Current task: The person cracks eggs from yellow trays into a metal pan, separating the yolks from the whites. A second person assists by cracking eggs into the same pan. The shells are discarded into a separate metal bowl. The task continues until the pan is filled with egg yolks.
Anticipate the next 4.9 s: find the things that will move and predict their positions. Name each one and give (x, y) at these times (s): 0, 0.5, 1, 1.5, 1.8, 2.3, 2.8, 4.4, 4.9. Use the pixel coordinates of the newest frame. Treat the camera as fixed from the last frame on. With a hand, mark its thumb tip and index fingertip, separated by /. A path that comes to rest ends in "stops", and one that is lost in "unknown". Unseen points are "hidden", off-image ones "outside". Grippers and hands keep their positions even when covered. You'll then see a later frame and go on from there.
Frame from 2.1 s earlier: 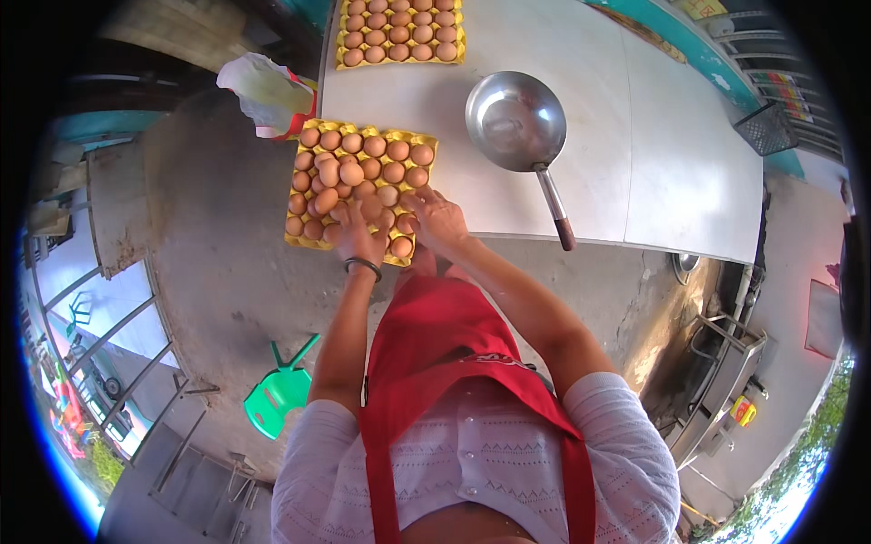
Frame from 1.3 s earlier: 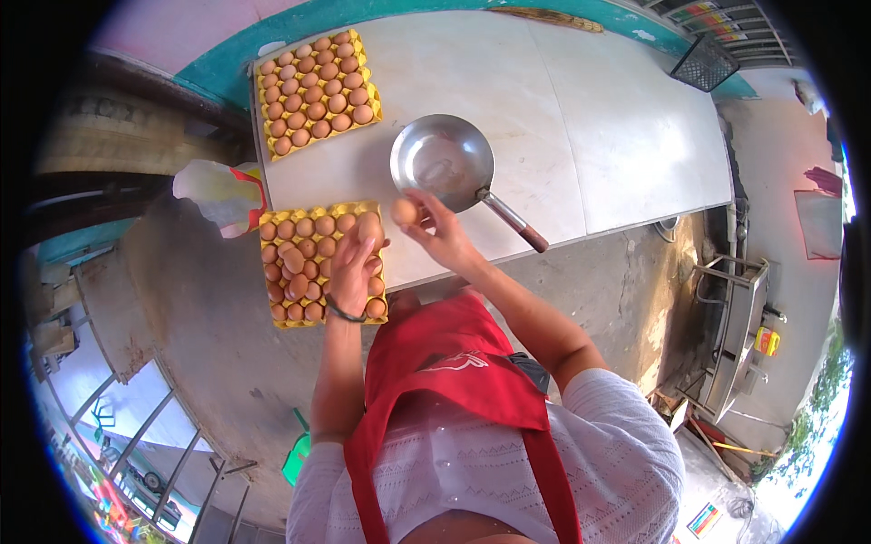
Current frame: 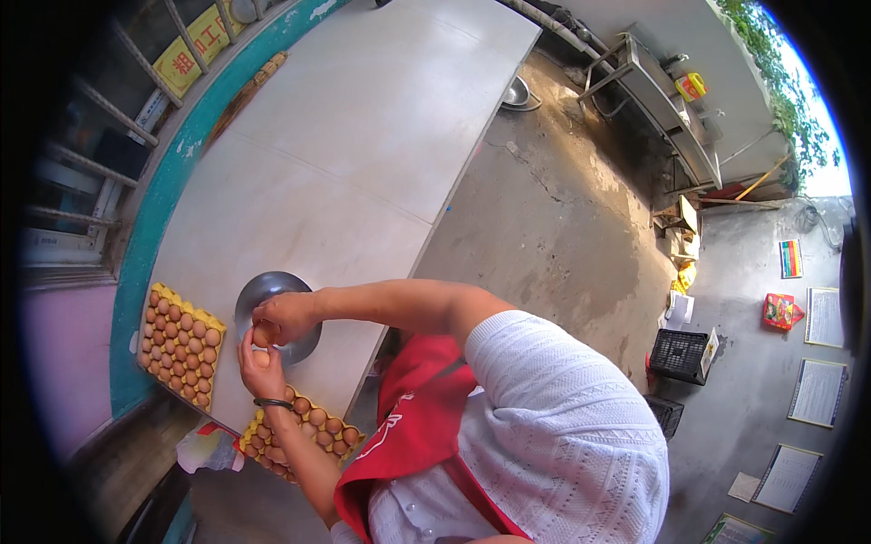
metal bowl: (514, 92) (514, 92) (514, 92) (514, 92) (514, 92) (514, 92) (514, 92) (475, 137) (373, 187)
brown egg: (260, 359) hidden hidden hidden (451, 218) hidden hidden (563, 266) (454, 416)
brown egg: (263, 335) (243, 331) (290, 308) (353, 274) (538, 169) (568, 117) (341, 195) stops
left hand: (269, 348)/(253, 327) (246, 360)/(231, 338) (268, 341)/(260, 336) (360, 276)/(335, 264) (450, 188)/(445, 196) (484, 180)/(482, 188) (520, 233)/(524, 239) (567, 263)/(558, 266) (463, 401)/(432, 424)
right hand: (279, 342)/(260, 326) (257, 320)/(238, 319) (295, 318)/(280, 303) (360, 286)/(346, 256) (530, 175)/(532, 160) (562, 113)/(566, 114) (534, 108)/(537, 111) (523, 124)/(515, 131) (442, 176)/(451, 175)

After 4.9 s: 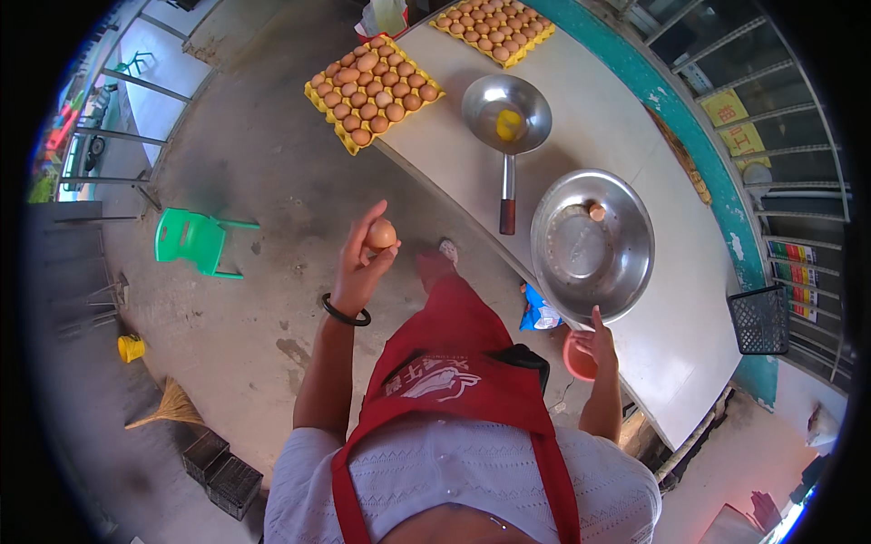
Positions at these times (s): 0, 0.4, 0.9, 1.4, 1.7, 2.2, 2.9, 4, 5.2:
brown egg: (381, 234) (314, 146) (318, 84) (439, 67) (463, 82) (498, 86) hidden (343, 80) (486, 81)
brown egg: (366, 61) (366, 61) (376, 69) (448, 59) (510, 88) (512, 102) (527, 151) (585, 281) (585, 281)
brown egg: (346, 76) (346, 76) (346, 76) (346, 76) (346, 76) (346, 76) (346, 76) (346, 76) (525, 70)
left hand: (395, 250)/(382, 206) (321, 152)/(312, 137) (317, 84)/(323, 82) (429, 56)/(440, 71) (484, 72)/(480, 82) (504, 93)/(532, 83) (502, 119)/(496, 112) (345, 86)/(345, 81) (504, 78)/(503, 81)
right hand: (591, 313)/(584, 326) (396, 153)/(397, 136) (376, 77)/(374, 66) (436, 59)/(457, 40) (525, 73)/(519, 80) (527, 98)/(530, 95) (533, 135)/(537, 135) (366, 87)/(365, 77) (531, 73)/(532, 78)

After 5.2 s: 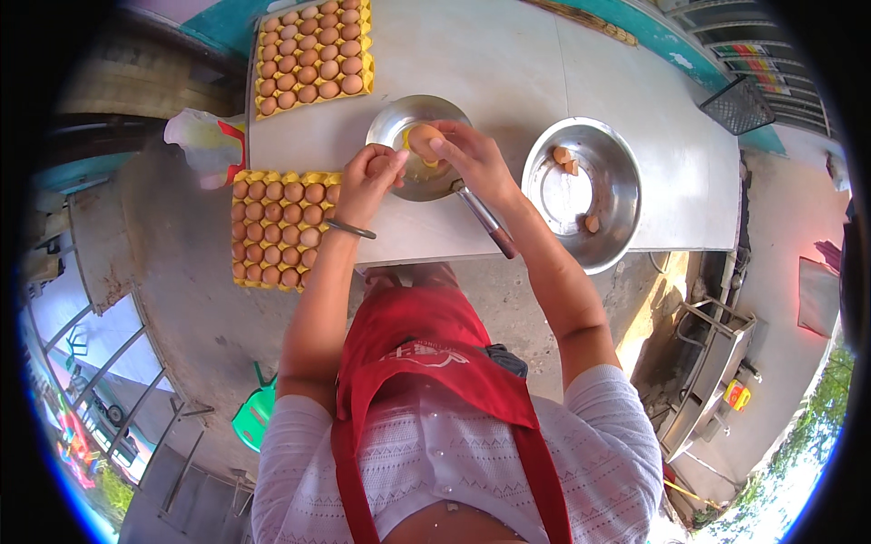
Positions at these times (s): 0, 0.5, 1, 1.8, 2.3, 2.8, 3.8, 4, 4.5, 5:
brown egg: (392, 173) (408, 164) (400, 149) (316, 285) (293, 331) (288, 298) (389, 175) (395, 164) (425, 141) (469, 147)
brown egg: (425, 139) (430, 145) (421, 127) (562, 175) hidden hidden hidden hidden hidden hidden
brown egg: hidden hidden hidden (330, 276) (330, 276) (323, 273) (426, 151) (443, 154) (449, 153) (478, 127)
left hand: (407, 157)/(404, 150) (428, 162)/(432, 125) (400, 145)/(427, 107) (513, 181)/(492, 169) (296, 331)/(283, 324) (292, 305)/(279, 295) (380, 175)/(396, 165) (410, 181)/(411, 160) (423, 162)/(418, 125) (401, 131)/(425, 107)
right hand: (435, 139)/(430, 126) (437, 146)/(427, 130) (461, 138)/(445, 104) (570, 184)/(586, 179) (335, 285)/(330, 275) (330, 289)/(328, 277) (436, 168)/(434, 137) (425, 169)/(427, 137) (440, 161)/(433, 129) (477, 130)/(462, 102)

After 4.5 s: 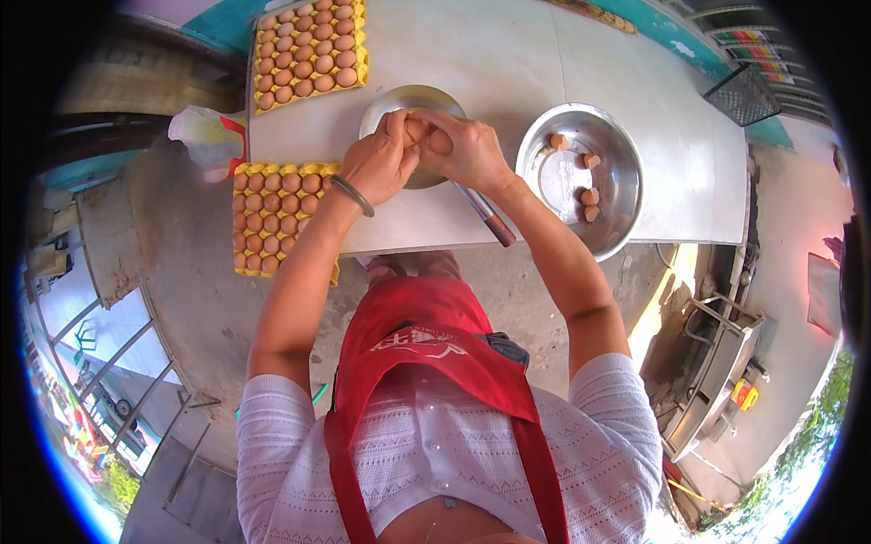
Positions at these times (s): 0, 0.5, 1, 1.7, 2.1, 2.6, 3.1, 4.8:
brown egg: (415, 129) (461, 134) (500, 141) (534, 184) (534, 184) (534, 184) (534, 184) hidden
brown egg: (440, 140) (466, 113) (538, 163) (454, 212) (448, 211) (415, 174) (441, 138) (523, 209)
brown egg: hidden hidden (324, 250) (309, 247) (309, 247) (370, 180) (400, 140) hidden
left hand: (411, 149)/(404, 113) (387, 119)/(409, 95) (509, 157)/(483, 113) (336, 255)/(333, 237) (333, 253)/(334, 237) (363, 179)/(384, 169) (410, 158)/(412, 135) (350, 225)/(344, 206)
right hand: (427, 147)/(419, 115) (461, 114)/(443, 86) (524, 150)/(526, 146) (433, 200)/(436, 192) (428, 216)/(428, 202) (394, 198)/(396, 161) (413, 153)/(413, 118) (520, 190)/(520, 183)

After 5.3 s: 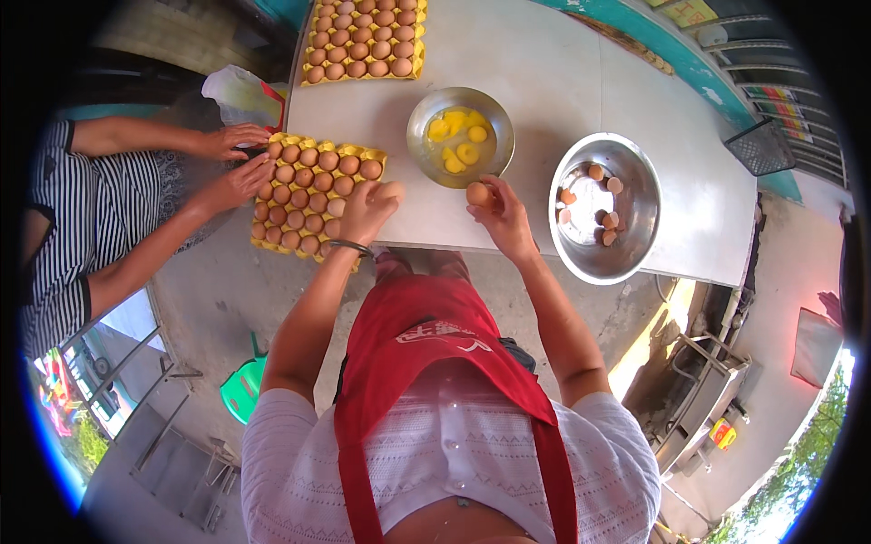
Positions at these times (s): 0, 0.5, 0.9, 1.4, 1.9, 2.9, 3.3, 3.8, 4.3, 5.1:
brown egg: (478, 194) (498, 118) (498, 134) (516, 124) (551, 115) (499, 215) (478, 210) (519, 142) (490, 135) (466, 111)
brown egg: (389, 193) (449, 130) (462, 127) (488, 108) (524, 98) hidden hidden hidden hidden hidden
brown egg: hidden hidden hidden hidden hidden hidden (431, 210) (464, 147) (464, 145) (447, 127)
left hand: (395, 198)/(386, 185) (439, 129)/(457, 134) (468, 140)/(466, 121) (468, 130)/(470, 93) (461, 105)/(479, 71) (376, 184)/(370, 179) (425, 215)/(432, 204) (455, 136)/(474, 144) (482, 149)/(494, 114) (455, 118)/(466, 94)
right hand: (472, 207)/(483, 179) (483, 140)/(502, 105) (474, 143)/(467, 113) (499, 126)/(489, 95) (526, 116)/(522, 83) (480, 212)/(488, 197) (470, 229)/(484, 195) (516, 152)/(519, 123) (496, 141)/(486, 122) (500, 147)/(499, 121)

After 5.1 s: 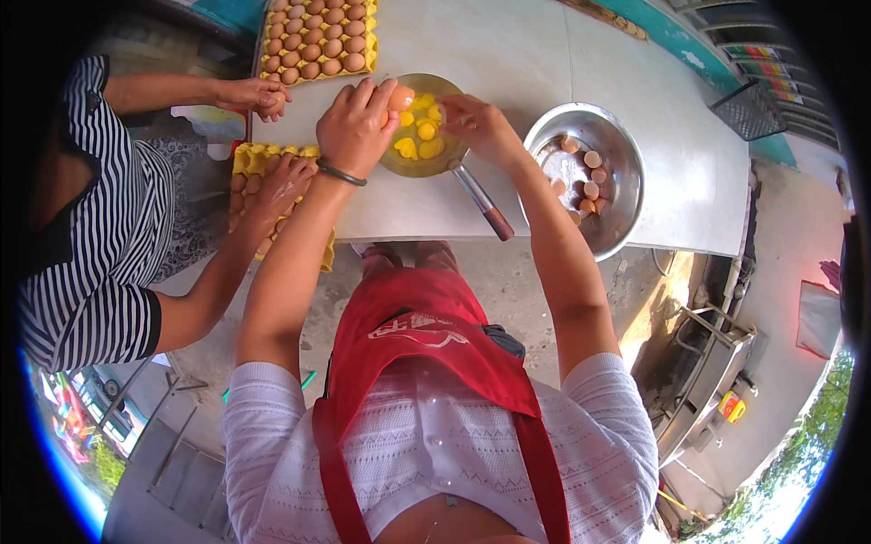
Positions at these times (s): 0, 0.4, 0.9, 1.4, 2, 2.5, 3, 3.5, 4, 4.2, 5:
brown egg: (400, 98) (533, 143) hidden hidden hidden hidden hidden hidden hidden hidden hidden
brown egg: (382, 118) (489, 163) (311, 277) (368, 205) (390, 140) (411, 142) (465, 157) (504, 170) (309, 324) (303, 330) (388, 167)
brown egg: hidden (324, 175) (355, 175) (404, 176) (449, 121) (437, 127) (418, 116) (582, 169) hidden hidden hidden
brown egg: hidden hidden hidden hidden hidden hidden hidden (298, 262) (298, 249) (284, 255) (399, 159)
left hand: (391, 108)/(396, 82) (519, 160)/(487, 144) (325, 281)/(314, 267) (365, 206)/(374, 196) (429, 133)/(420, 105) (423, 144)/(442, 104) (391, 133)/(428, 94) (529, 171)/(491, 138) (316, 319)/(311, 313) (312, 329)/(300, 321) (380, 155)/(404, 154)
right hand: (445, 128)/(442, 102) (566, 175)/(589, 157) (330, 171)/(331, 166) (410, 189)/(419, 158) (466, 116)/(449, 102) (449, 122)/(435, 112) (461, 115)/(444, 79) (583, 170)/(585, 166) (309, 265)/(303, 253) (300, 262)/(297, 251) (414, 172)/(418, 128)

